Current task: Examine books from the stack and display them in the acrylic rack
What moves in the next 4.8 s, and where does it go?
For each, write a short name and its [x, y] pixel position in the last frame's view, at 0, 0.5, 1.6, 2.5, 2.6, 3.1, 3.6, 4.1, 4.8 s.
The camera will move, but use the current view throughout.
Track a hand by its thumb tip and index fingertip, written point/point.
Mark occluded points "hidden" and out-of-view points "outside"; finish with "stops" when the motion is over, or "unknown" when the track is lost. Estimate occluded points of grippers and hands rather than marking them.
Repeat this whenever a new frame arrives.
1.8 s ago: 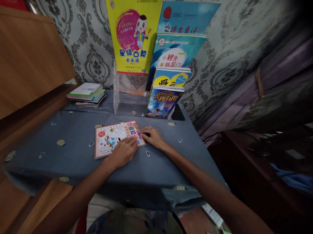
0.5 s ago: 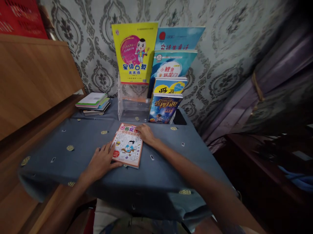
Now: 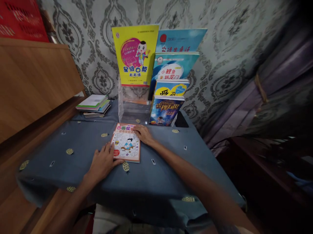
left hand: [121, 159]/[114, 146] [127, 159]/[128, 149] [132, 160]/[133, 157] [133, 155]/[133, 157] [133, 155]/[133, 157] [133, 159]/[133, 159] [120, 166]/[125, 160] [111, 151]/[112, 147] [115, 149]/[114, 137]
right hand: [136, 131]/[130, 130] [140, 128]/[134, 125] [146, 156]/[136, 149] [147, 155]/[137, 148] [147, 155]/[137, 148] [146, 159]/[136, 161] [146, 160]/[136, 162] [144, 161]/[136, 162] [139, 169]/[135, 154]

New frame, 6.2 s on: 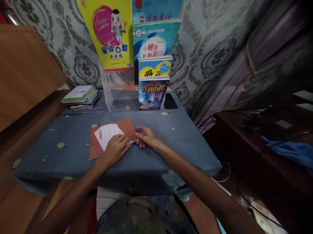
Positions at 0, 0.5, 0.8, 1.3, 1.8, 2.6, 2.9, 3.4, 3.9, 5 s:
orange-bordered cartoon puzzle book: [112, 137] [112, 137] [113, 138] [113, 138] [111, 137] [112, 138] [112, 138] [112, 138] [132, 148] [129, 148]
left hand: [131, 144]/[132, 140] [130, 142]/[133, 142] [129, 142]/[131, 143] [129, 142]/[131, 144] [120, 142]/[125, 138] [104, 135]/[106, 128] [104, 135]/[105, 127] [104, 135]/[105, 128] [121, 158]/[118, 155] [127, 132]/[124, 122]
right hand: [134, 134]/[133, 129] [139, 131]/[134, 130] [138, 131]/[133, 130] [138, 131]/[134, 134] [136, 146]/[133, 144] [114, 133]/[120, 122] [118, 132]/[123, 121] [123, 141]/[123, 131] [139, 132]/[133, 127] [132, 181]/[128, 152]

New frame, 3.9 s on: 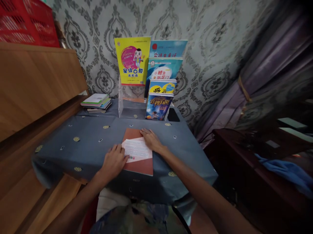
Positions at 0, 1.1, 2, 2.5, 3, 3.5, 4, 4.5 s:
orange-bordered cartoon puzzle book: [137, 150] [135, 149] [135, 145] [134, 141] [136, 139] [137, 138] [138, 137] [136, 142]
left hand: [128, 155]/[125, 153] [134, 135]/[132, 127] [131, 132]/[129, 126] [130, 130]/[128, 124] [127, 131]/[129, 126] [139, 131]/[144, 126] [142, 129]/[147, 125] [139, 128]/[146, 125]
right hand: [145, 137]/[139, 132] [137, 175]/[135, 151] [154, 159]/[138, 149] [136, 167]/[129, 154] [121, 161]/[116, 152] [121, 161]/[116, 152] [124, 157]/[121, 153] [147, 136]/[143, 130]

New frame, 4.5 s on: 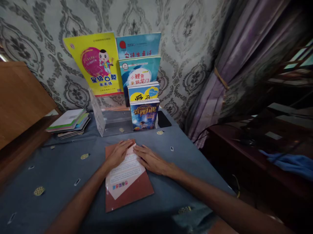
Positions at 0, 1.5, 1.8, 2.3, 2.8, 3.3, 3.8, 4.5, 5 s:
orange-bordered cartoon puzzle book: [125, 170] [125, 169] [123, 170] [124, 170] [123, 171] [123, 193] [119, 188] [111, 139] [114, 142]
left hand: [127, 148]/[134, 142] [129, 148]/[133, 143] [129, 149]/[133, 143] [142, 172]/[144, 159] [127, 214]/[128, 180] [100, 233]/[121, 212] [101, 224]/[110, 202] [93, 142]/[105, 143] [94, 143]/[107, 144]
right hand: [138, 159]/[131, 151] [146, 177]/[136, 169] [154, 198]/[141, 187] [154, 199]/[142, 190] [153, 201]/[141, 190] [157, 227]/[143, 223] [155, 207]/[144, 198] [130, 146]/[126, 145] [128, 148]/[127, 149]

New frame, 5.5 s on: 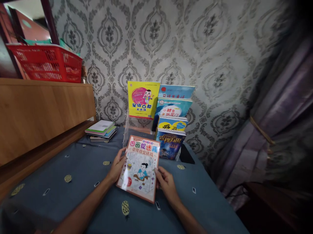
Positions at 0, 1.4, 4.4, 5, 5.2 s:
orange-bordered cartoon puzzle book: [140, 166] [141, 182] [143, 105] [140, 113] [141, 112]
left hand: [128, 156]/[127, 149] [131, 165]/[131, 158] unknown
right hand: [154, 169]/[150, 172] [154, 171]/[153, 166] [155, 104]/[153, 105] [152, 112]/[149, 105] [150, 123]/[145, 118]

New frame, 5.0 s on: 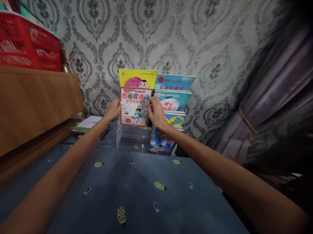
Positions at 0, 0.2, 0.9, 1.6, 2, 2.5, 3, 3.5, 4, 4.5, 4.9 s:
thin white booklet: [90, 122] [90, 122] [90, 122] [90, 122] [90, 122] [92, 122] [90, 123] [90, 129] [114, 184] [127, 188] [134, 193]
right hand: [149, 106]/[145, 97] [146, 119]/[140, 113] [146, 121]/[140, 116] [146, 121]/[140, 117] [145, 123]/[140, 120] [142, 153]/[135, 151] [142, 171]/[136, 169] [142, 170]/[136, 169] [144, 168]/[138, 166] [141, 178]/[134, 175] [131, 191]/[126, 181]

